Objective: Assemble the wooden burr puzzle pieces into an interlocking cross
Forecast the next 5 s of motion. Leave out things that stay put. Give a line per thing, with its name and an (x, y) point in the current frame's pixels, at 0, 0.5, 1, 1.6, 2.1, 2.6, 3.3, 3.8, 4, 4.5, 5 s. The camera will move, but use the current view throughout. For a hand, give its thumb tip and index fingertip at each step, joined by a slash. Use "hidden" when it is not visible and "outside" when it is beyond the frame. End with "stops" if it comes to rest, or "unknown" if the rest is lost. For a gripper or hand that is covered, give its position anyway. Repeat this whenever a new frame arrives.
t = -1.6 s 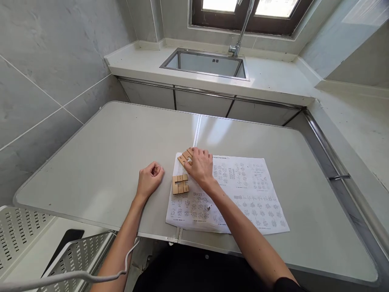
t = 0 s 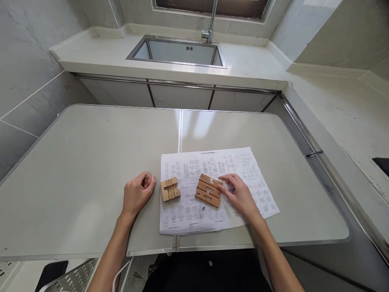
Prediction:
flat wooden slat with side notch: (211, 181) (212, 181) (220, 178) (236, 196) (243, 196) (224, 193) (221, 192) (223, 192) (221, 191) stops
flat wooden slat with oval slot: (207, 199) (207, 199) (207, 199) (208, 196) (219, 187) (207, 177) (212, 177) (213, 181) stops
left hand: (154, 178)/(147, 187) (155, 178)/(147, 189) (171, 191)/(166, 197) (205, 198)/(210, 195) (215, 191)/(216, 192) (212, 177)/(216, 174) (212, 185)/(218, 169) (214, 188)/(221, 172) (211, 179)/(221, 173) (210, 179)/(219, 173) (213, 181)/(222, 178)
right hand: (219, 184)/(218, 180) (219, 183)/(217, 181) (225, 184)/(224, 183) (240, 203)/(238, 201) (246, 203)/(244, 201) (230, 201)/(229, 201) (226, 199)/(226, 201) (227, 197)/(226, 199) (226, 196)/(225, 199) (223, 193)/(222, 196) (224, 195)/(222, 197)

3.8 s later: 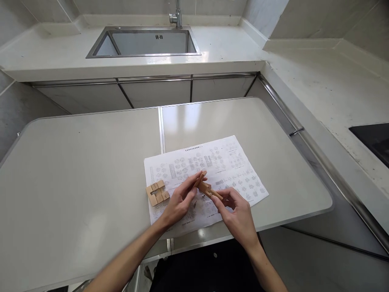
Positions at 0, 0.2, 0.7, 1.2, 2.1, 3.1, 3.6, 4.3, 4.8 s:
flat wooden slat with side notch: (208, 191) (206, 190) (205, 188) (206, 189) (198, 189) (200, 193) (201, 193) (201, 193) (200, 197)
flat wooden slat with oval slot: (199, 180) (198, 178) (197, 176) (200, 178) (199, 192) (198, 192) (199, 191) (196, 191) (196, 195)
left hand: (198, 188)/(204, 170) (194, 180)/(204, 171) (193, 180)/(203, 171) (196, 182)/(206, 176) (183, 174)/(209, 183) (191, 177)/(209, 181) (192, 177)/(208, 181) (200, 189)/(206, 185) (201, 191)/(206, 183)
right hand: (213, 196)/(213, 197) (211, 195)/(212, 196) (208, 192)/(209, 195) (209, 193)/(209, 195) (203, 197)/(204, 196) (206, 199)/(208, 201) (207, 199)/(208, 201) (207, 200)/(208, 202) (208, 202)/(210, 202)

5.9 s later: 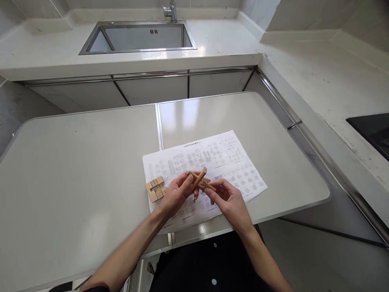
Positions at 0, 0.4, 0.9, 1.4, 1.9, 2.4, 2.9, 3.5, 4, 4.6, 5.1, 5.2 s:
flat wooden slat with side notch: (202, 183) (196, 188) (194, 189) (197, 191) (198, 192) (197, 194) (197, 201) (193, 202) stops
flat wooden slat with notched slot: (206, 181) (206, 181) (205, 182) (224, 191) (224, 187) (219, 179) (201, 188) (198, 187) (197, 187) (193, 191) (192, 196) (191, 200)
flat wooden slat with oval slot: (199, 178) (193, 177) (194, 178) (196, 180) (197, 181) (198, 182) (197, 187) (196, 194) (194, 194) (194, 185) (196, 191) (195, 192)
left hand: (194, 176)/(203, 175) (187, 170)/(198, 177) (189, 170)/(197, 181) (192, 172)/(198, 183) (192, 173)/(199, 183) (193, 173)/(199, 185) (197, 180)/(195, 191) (196, 180)/(195, 190) (194, 179)/(198, 187) (195, 179)/(202, 187) (195, 180)/(205, 188) (196, 180)/(206, 187)
right hand: (205, 189)/(208, 189) (205, 184)/(205, 178) (205, 184)/(206, 183) (233, 173)/(225, 174) (221, 178)/(214, 171) (221, 177)/(215, 185) (203, 185)/(196, 186) (205, 177)/(199, 181) (206, 183)/(204, 185) (203, 189)/(201, 190) (201, 195)/(205, 198) (200, 198)/(205, 200)

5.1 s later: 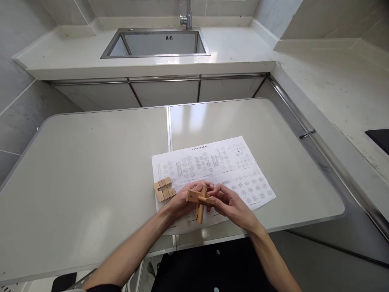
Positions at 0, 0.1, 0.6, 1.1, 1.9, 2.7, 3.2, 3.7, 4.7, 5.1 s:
flat wooden slat with side notch: (201, 206) (200, 206) (209, 197) (245, 151) (243, 145) stops
flat wooden slat with notched slot: (199, 198) (199, 202) (205, 192) (246, 152) (244, 145) (247, 144) stops
flat wooden slat with oval slot: (204, 193) (203, 195) (213, 189) (244, 149) (241, 142) stops
light notched wooden block: (159, 191) (159, 191) (159, 191) (159, 191) (159, 191) (159, 191) (159, 191) (160, 191) (195, 187) (192, 186)
light notched wooden block: (164, 190) (164, 190) (164, 190) (164, 190) (164, 190) (164, 190) (165, 189) (165, 189) (201, 185) (200, 186)
light notched wooden block: (170, 187) (170, 187) (170, 187) (170, 187) (170, 187) (170, 187) (171, 187) (171, 186) (206, 185) (206, 186)
left hand: (204, 183)/(213, 191) (204, 183)/(214, 191) (205, 178)/(218, 185) (206, 180)/(213, 182) (208, 180)/(214, 187) (211, 183)/(216, 189) (185, 194)/(187, 183) (172, 195)/(165, 178) (206, 197)/(206, 174) (199, 200)/(196, 176)
right hand: (209, 198)/(212, 201) (208, 201)/(212, 203) (219, 195)/(218, 195) (247, 154)/(251, 158) (249, 143)/(250, 146) (242, 176)/(242, 177) (229, 193)/(227, 193) (230, 192)/(226, 193) (230, 191)/(226, 192) (215, 197)/(213, 190)

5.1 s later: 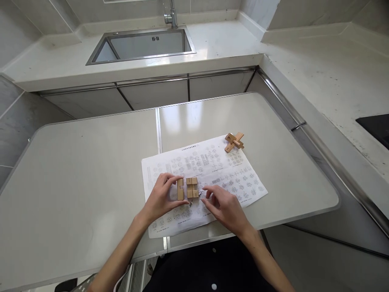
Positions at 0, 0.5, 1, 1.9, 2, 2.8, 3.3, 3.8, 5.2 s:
light notched wooden block: (181, 189) (178, 187) (179, 185) (173, 185) (173, 184) (175, 186) hidden hidden hidden
light notched wooden block: (195, 187) (196, 189) (199, 188) (201, 188) (201, 188) (201, 188) (198, 184) (197, 189) (191, 197)
left hand: (189, 202)/(184, 178) (185, 200)/(180, 175) (184, 195)/(180, 175) (174, 194)/(169, 186) (172, 193)/(169, 191) (186, 199)/(182, 177) (190, 194)/(190, 177) (193, 199)/(193, 181) (195, 204)/(194, 181)
right hand: (204, 199)/(202, 191) (195, 198)/(198, 195) (197, 198)/(199, 195) (199, 198)/(201, 195) (199, 198)/(201, 195) (199, 198)/(200, 194) (204, 195)/(200, 188) (205, 194)/(200, 188) (201, 200)/(198, 194)

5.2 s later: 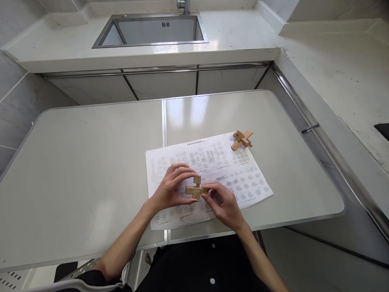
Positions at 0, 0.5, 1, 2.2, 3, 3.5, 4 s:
light notched wooden block: hidden hidden (175, 187) (183, 171) (190, 181) (190, 182) (188, 184)
light notched wooden block: (197, 187) (200, 195) (192, 181) (188, 179) (187, 186) (187, 189) (188, 192)
light notched wooden block: (195, 191) (195, 198) (197, 184) (195, 182) (196, 193) (195, 191) (195, 188)
left hand: (198, 198)/(199, 176) (199, 203)/(205, 188) (192, 191)/(193, 184) (179, 170)/(182, 175) (187, 178)/(188, 172) (187, 179)/(187, 176) (189, 182)/(186, 179)
right hand: (205, 195)/(202, 189) (204, 193)/(201, 185) (203, 186)/(207, 184) (195, 182)/(194, 176) (197, 190)/(189, 184) (198, 187)/(193, 181) (193, 190)/(192, 182)

